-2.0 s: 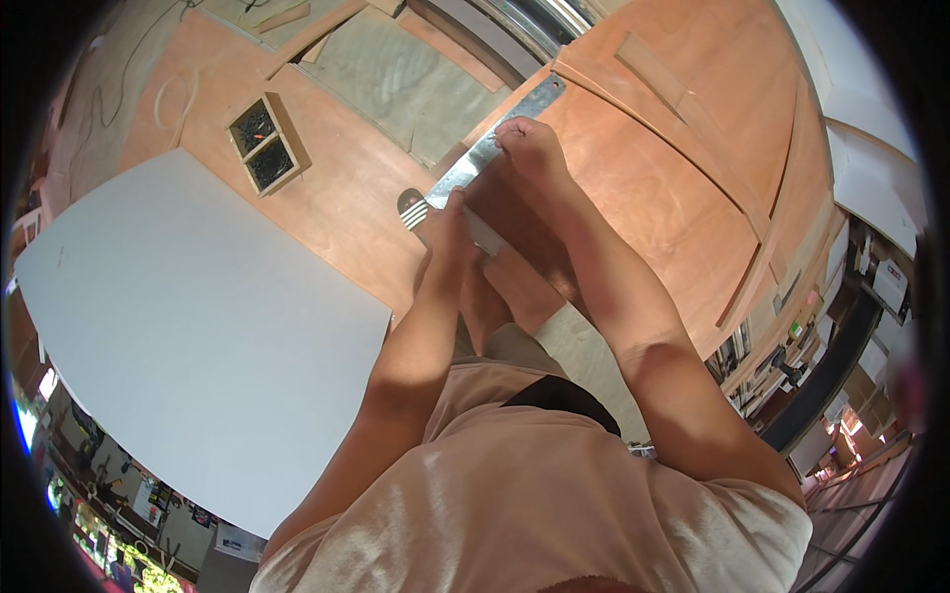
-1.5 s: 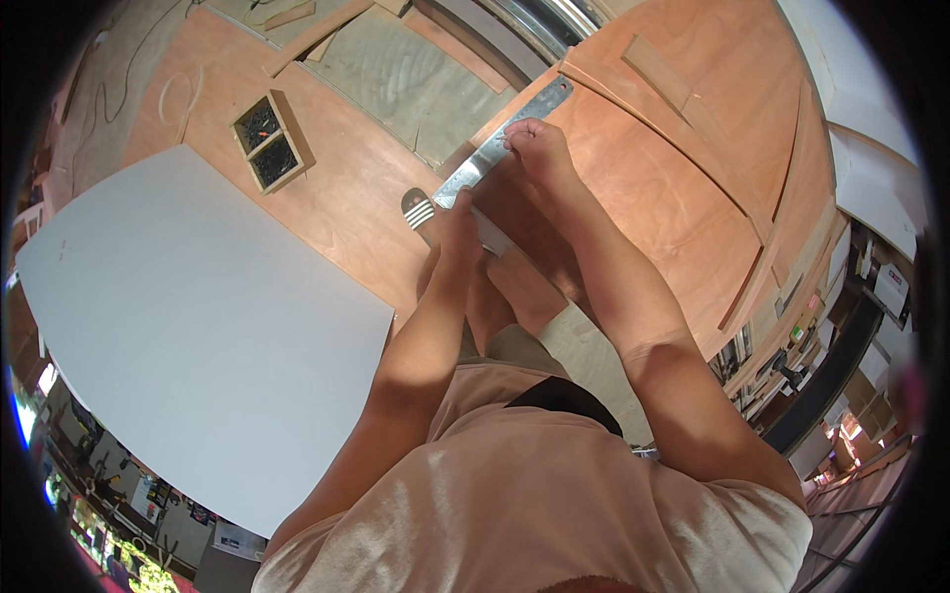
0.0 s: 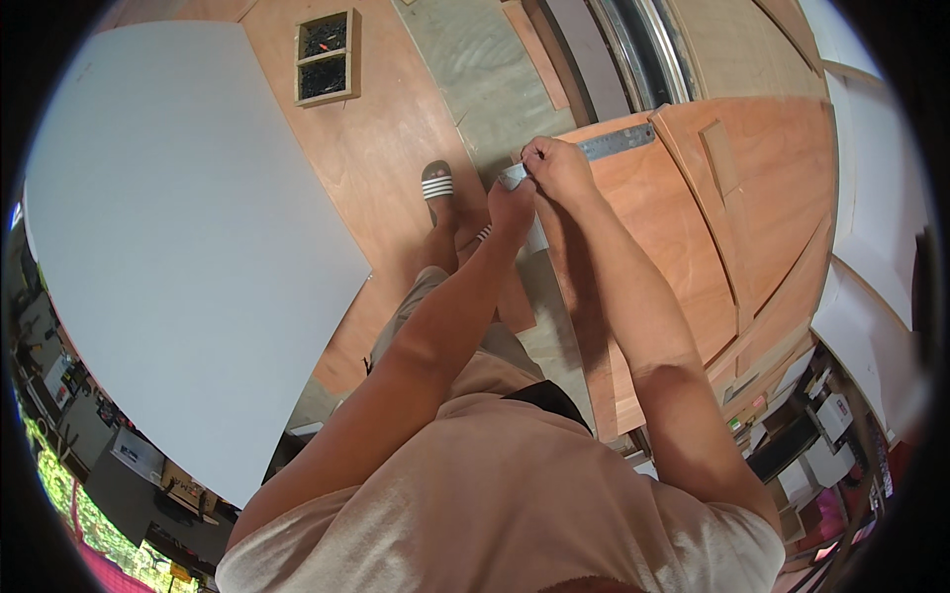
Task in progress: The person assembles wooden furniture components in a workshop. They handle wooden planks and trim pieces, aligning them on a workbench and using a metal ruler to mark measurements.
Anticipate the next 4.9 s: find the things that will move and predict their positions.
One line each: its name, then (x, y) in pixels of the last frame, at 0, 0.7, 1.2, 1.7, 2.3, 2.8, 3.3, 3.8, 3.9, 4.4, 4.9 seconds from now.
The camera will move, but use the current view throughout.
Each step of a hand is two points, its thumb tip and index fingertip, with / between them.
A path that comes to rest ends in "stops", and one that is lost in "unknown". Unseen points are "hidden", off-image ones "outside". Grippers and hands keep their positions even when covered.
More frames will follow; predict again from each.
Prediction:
metal try square: (588, 150) (581, 154) (579, 154) (581, 152) (577, 154) (617, 229) (650, 301) (685, 289) (698, 280) (721, 298) (721, 298)
small pencil: (534, 154) (616, 240) (569, 294) (544, 319) hidden hidden hidden hidden hidden hidden hidden
left hand: (530, 179)/(529, 177) (524, 177)/(523, 174) (522, 179)/(520, 175) (519, 180)/(521, 182) (522, 178)/(518, 185) (526, 236)/(529, 235) (572, 287)/(577, 278) (590, 298)/(583, 288) (548, 290)/(538, 275) (338, 324)/(321, 313) (328, 232)/(319, 229)
right hand: (533, 153)/(532, 156) (617, 233)/(612, 233) (569, 293)/(565, 290) (542, 313)/(541, 311) (522, 396)/(519, 393) (549, 398)/(553, 392) (582, 327)/(573, 320) (628, 287)/(619, 287) (651, 275)/(645, 275) (598, 323)/(635, 310) (586, 327)/(608, 318)

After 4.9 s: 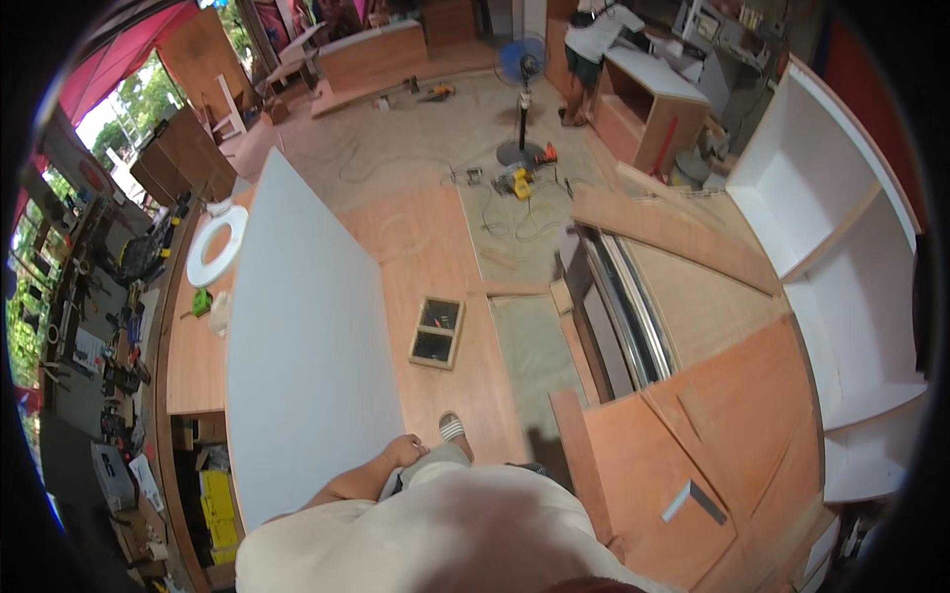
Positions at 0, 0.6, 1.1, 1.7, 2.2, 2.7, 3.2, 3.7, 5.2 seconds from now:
long narrow plywood strip: (597, 511) (551, 321) (513, 186) (439, 117) (409, 101) (379, 73) (372, 69) (343, 78) (253, 69)
left hand: (426, 449)/(416, 447) (404, 311)/(401, 321) (367, 308)/(380, 329) (386, 269)/(383, 282) (363, 211)/(365, 220) (333, 192)/(334, 200) (327, 182)/(326, 190) (280, 126)/(278, 131) (247, 130)/(246, 135)
right hand: (596, 539)/(614, 533) (546, 363)/(572, 342) (519, 206)/(536, 181) (451, 131)/(460, 107) (415, 108)/(418, 90) (378, 75)/(381, 64) (366, 78)/(373, 67) (338, 88)/(343, 77) (245, 76)/(251, 69)

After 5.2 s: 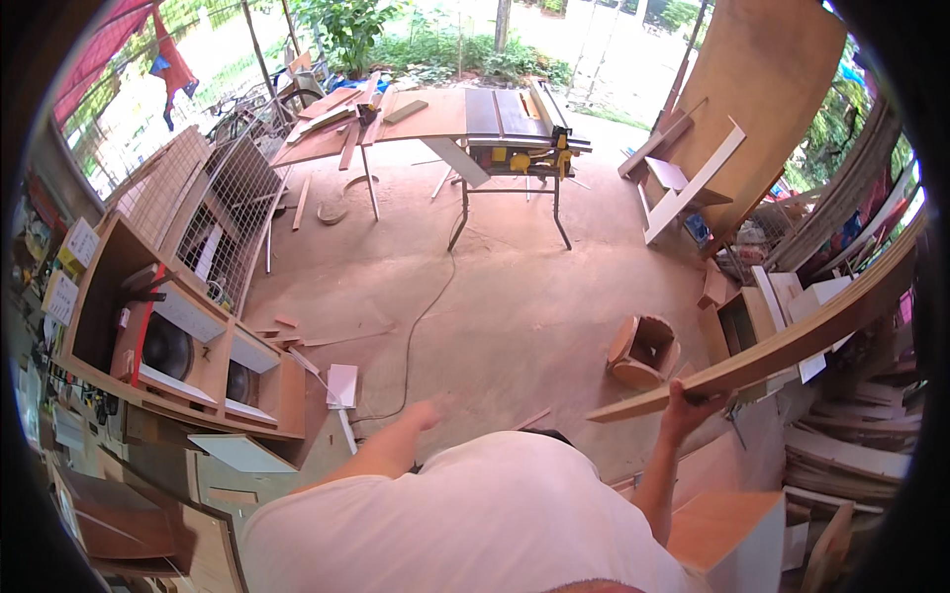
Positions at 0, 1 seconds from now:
long narrow plywood strip: (735, 371) (534, 158)
left hand: (441, 419)/(432, 412) (357, 216)/(354, 222)
right hand: (673, 380)/(727, 380) (560, 151)/(564, 152)

